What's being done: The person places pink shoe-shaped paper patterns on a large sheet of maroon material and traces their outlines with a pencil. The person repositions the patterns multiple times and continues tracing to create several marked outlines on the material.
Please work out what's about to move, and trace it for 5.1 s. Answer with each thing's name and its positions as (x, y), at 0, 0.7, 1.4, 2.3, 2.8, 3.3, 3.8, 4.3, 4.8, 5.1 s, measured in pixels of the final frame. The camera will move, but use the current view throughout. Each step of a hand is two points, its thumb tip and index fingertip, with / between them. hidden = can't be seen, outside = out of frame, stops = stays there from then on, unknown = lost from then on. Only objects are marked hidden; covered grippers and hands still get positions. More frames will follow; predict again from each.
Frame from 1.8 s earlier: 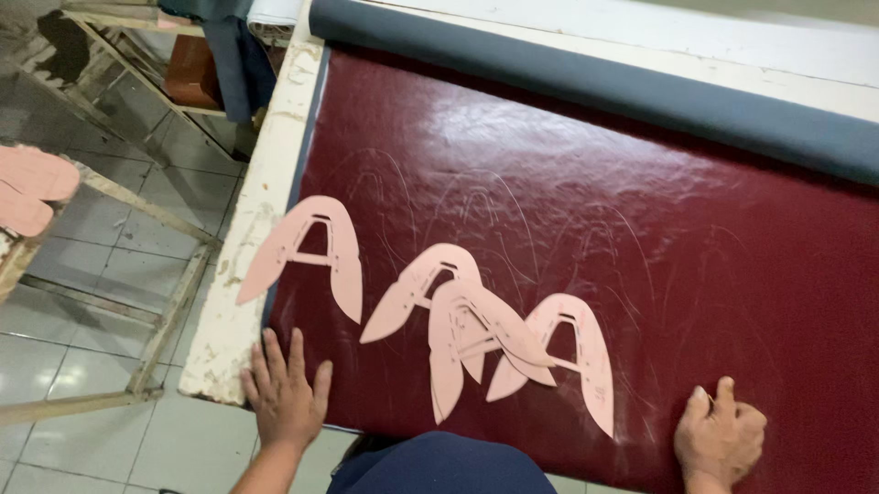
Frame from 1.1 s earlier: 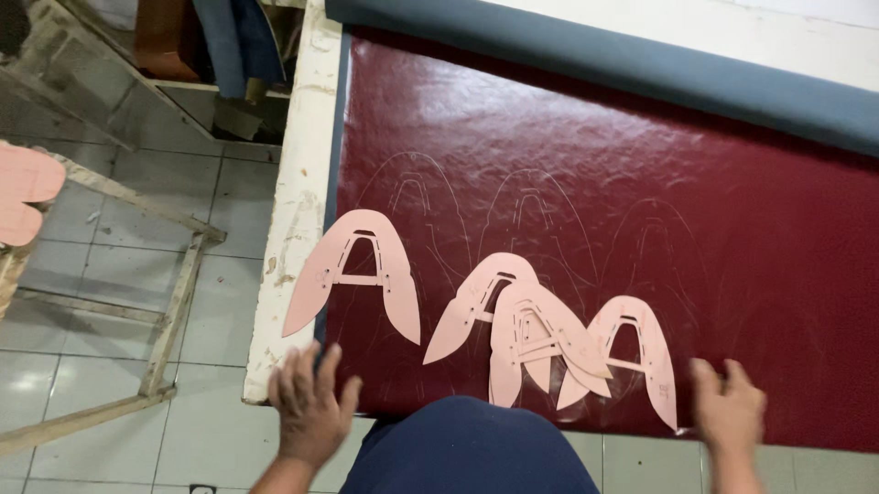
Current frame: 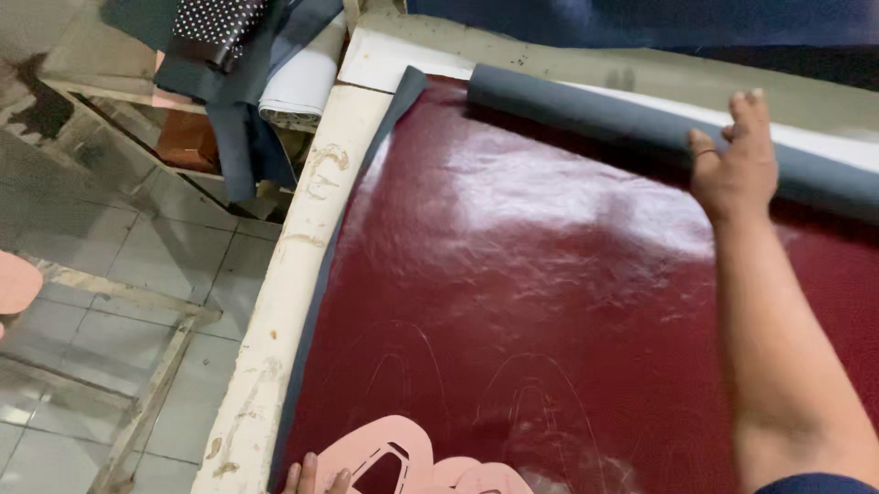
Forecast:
pink shoe-shaped paper pattern: (378, 464) (374, 477) (370, 472) (321, 416) (329, 416) (331, 417) (362, 437) (391, 439) (397, 439) (398, 436)
pink shoe-shaped paper pattern: (453, 476) (453, 476) (453, 476) (453, 476) (453, 476) (453, 476) (434, 480) outside outside outside
pink paper pattern marked 38: hidden outside outside outside outside outside (431, 493) outside outside outside
pair of pink paper patterns marked 37: (494, 483) outside (506, 486) (687, 481) outside stops
partly rolled maroon material sheet: (591, 302) (635, 352) stops
left hand: (357, 465)/(340, 441) outside/(329, 458) outside/(296, 473) (268, 486)/(247, 452) (274, 487)/(254, 451) (277, 488)/(254, 451) outside/(292, 479) outside/(324, 471) outside/(330, 476) outside/(331, 474)
right hand: (687, 121)/(738, 76) outside outside outside outside outside outside outside outside outside

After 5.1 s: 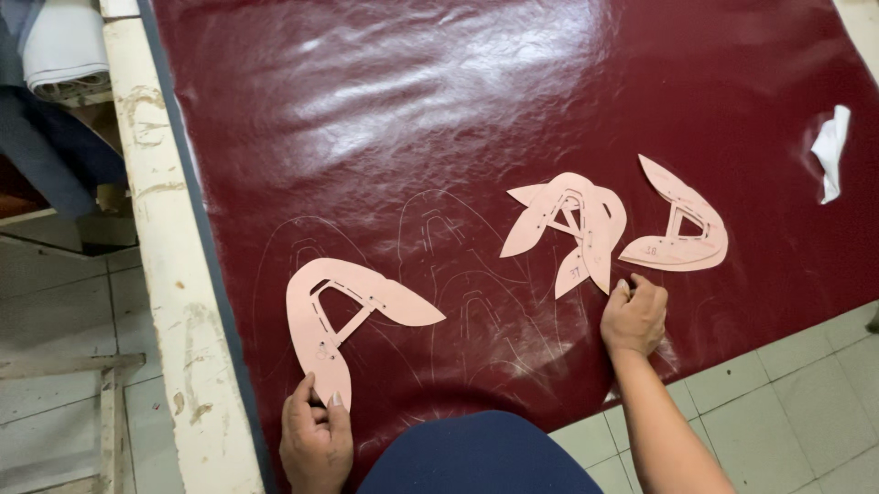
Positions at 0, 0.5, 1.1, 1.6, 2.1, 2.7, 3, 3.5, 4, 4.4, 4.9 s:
left hand: (337, 398)/(307, 376) (338, 396)/(308, 375) (337, 397)/(308, 377) (338, 396)/(307, 376) (338, 397)/(309, 376) (339, 398)/(310, 378) (339, 398)/(310, 377) (339, 398)/(310, 378) (234, 331)/(175, 324) (234, 324)/(170, 322) (233, 322)/(170, 321)
right hand: (620, 280)/(636, 272) (618, 282)/(636, 275) (620, 285)/(635, 276) (619, 285)/(634, 277) (620, 286)/(635, 278) (620, 286)/(635, 278) (620, 286)/(636, 279) (620, 287)/(635, 279) (621, 286)/(634, 279) (619, 286)/(635, 279) (617, 351)/(636, 334)

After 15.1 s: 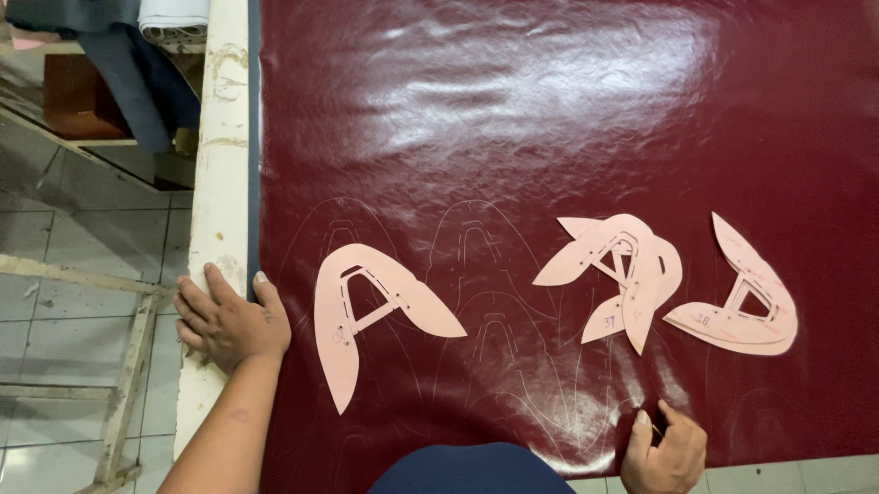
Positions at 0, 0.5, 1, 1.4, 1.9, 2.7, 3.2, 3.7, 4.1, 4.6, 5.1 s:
pink shoe-shaped paper pattern: (372, 310) (372, 310) (375, 309) (394, 285) (635, 166) stops
pink shoe-shaped paper pattern: (742, 295) (742, 295) (742, 295) (742, 295) (742, 295) (747, 304) (759, 316) (772, 313) (702, 258) (772, 276) (667, 209)
pink paper pattern marked 38: (742, 294) (742, 294) (742, 294) (742, 294) (742, 294) (747, 302) (761, 313) (777, 309) (699, 249) (588, 254) (588, 254)
right hand: (640, 416)/(660, 412) (554, 370)/(564, 354) (424, 328)/(454, 295) (451, 313)/(463, 311) (689, 245)/(716, 251) (679, 321)/(723, 319) (723, 362)/(729, 375) (737, 356)/(741, 364) (718, 338)/(719, 349) (747, 355)/(746, 356) (683, 308)/(681, 303)

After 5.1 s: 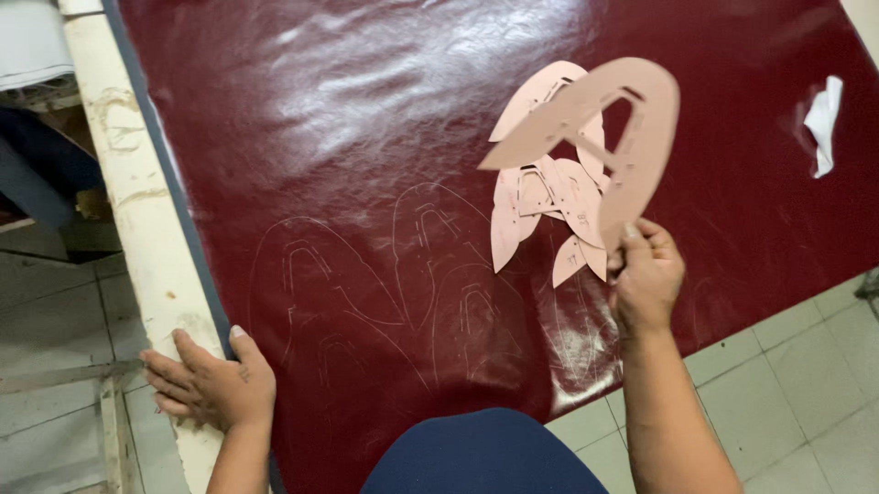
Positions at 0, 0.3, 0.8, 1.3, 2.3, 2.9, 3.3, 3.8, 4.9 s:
pink shoe-shaped paper pattern: (595, 144) (527, 155) (341, 177) (267, 184) (264, 193) (263, 194) (264, 194) (265, 195) (271, 194)
left hand: (238, 338)/(172, 335) (241, 334)/(173, 334) (234, 271)/(224, 244) (227, 264)/(220, 242) (221, 266)/(222, 251) (206, 271)/(221, 253) (217, 267)/(223, 254) (223, 267)/(224, 255) unknown
right hand: (631, 229)/(628, 226) (576, 226)/(572, 221) (418, 200)/(413, 193) (357, 201)/(356, 186) (365, 218)/(353, 192) stops

